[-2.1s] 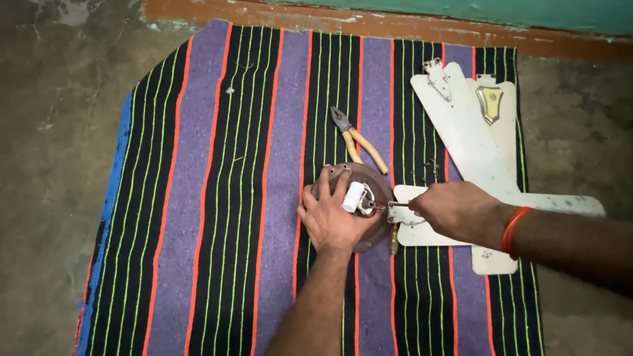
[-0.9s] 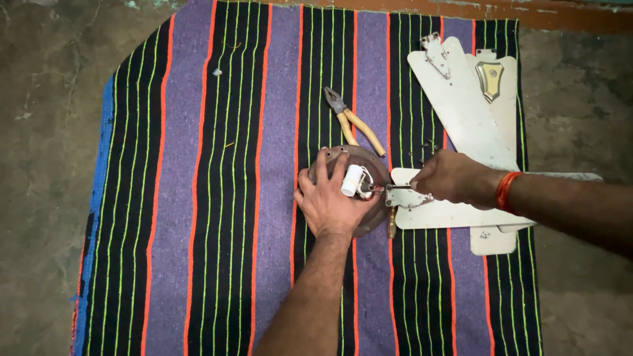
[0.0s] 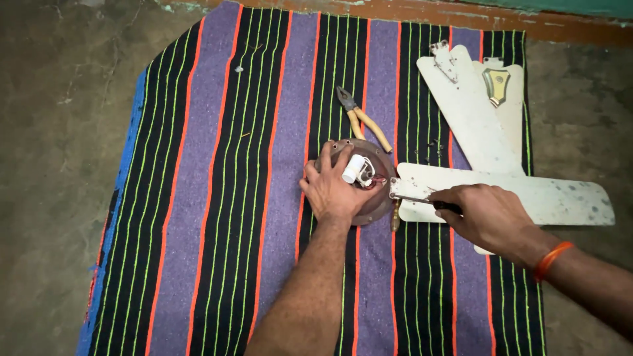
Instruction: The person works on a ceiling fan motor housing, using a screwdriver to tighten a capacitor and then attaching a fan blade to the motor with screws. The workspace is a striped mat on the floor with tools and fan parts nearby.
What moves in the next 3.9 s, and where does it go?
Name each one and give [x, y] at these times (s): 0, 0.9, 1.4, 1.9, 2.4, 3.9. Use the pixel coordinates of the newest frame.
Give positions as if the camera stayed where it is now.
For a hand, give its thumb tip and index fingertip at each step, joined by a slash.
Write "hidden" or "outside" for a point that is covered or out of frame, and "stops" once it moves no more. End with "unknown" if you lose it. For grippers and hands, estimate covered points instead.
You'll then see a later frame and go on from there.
black-handled screwdriver: [431, 203] [409, 197] stops
white fan blade with dark specks: [506, 193] [499, 194] [499, 188] [496, 187] [495, 190] [494, 192]
right hand: [442, 212]/[436, 202] [419, 201]/[422, 203] [433, 195]/[427, 191] [438, 202]/[428, 194] [424, 200]/[418, 193] [444, 193]/[423, 188]

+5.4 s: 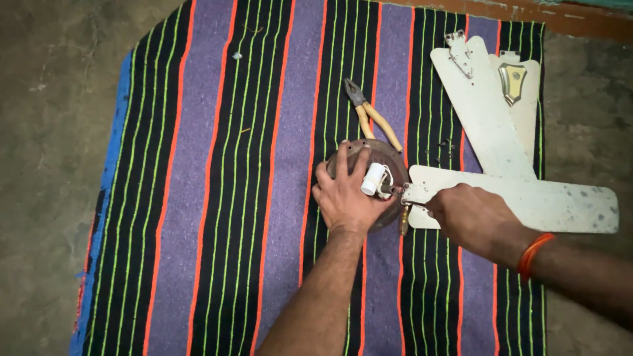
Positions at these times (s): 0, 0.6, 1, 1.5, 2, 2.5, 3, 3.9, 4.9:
black-handled screwdriver: [423, 206] [422, 206] [422, 203] [418, 202] [421, 202] [420, 215] [423, 214] [430, 214] [446, 192]
white fan blade with dark specks: [512, 203] [516, 206] [512, 199] [510, 198] [520, 204] [523, 219] [520, 213] [513, 205] [536, 202]
round brown fan motor housing: [368, 184] [369, 185] [368, 181] [366, 180] [367, 179] [364, 190] [362, 188] [362, 196] [363, 189]
left hand: [396, 197]/[365, 151] [398, 193]/[368, 149] [396, 194]/[367, 148] [395, 190]/[365, 148] [397, 192]/[360, 142] [371, 219]/[322, 184] [360, 241]/[314, 170] [354, 251]/[311, 172] [356, 242]/[316, 169]
right hand: [442, 218]/[442, 220] [462, 221]/[452, 211] [455, 223]/[436, 205] [451, 226]/[439, 212] [439, 222]/[433, 220] [436, 229]/[435, 231] [437, 226]/[435, 226] [440, 223]/[437, 220] [457, 205]/[445, 190]

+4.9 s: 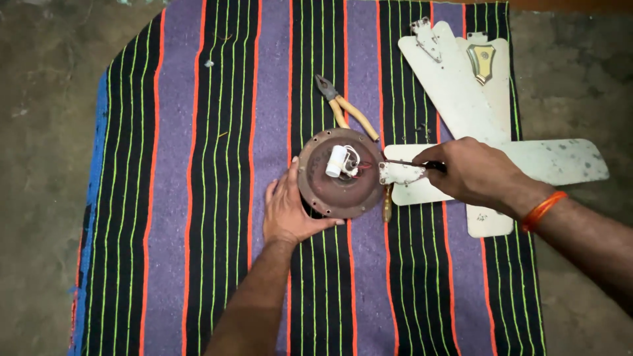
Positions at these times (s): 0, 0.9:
right hand: [431, 176]/[419, 164] [417, 170]/[412, 164]

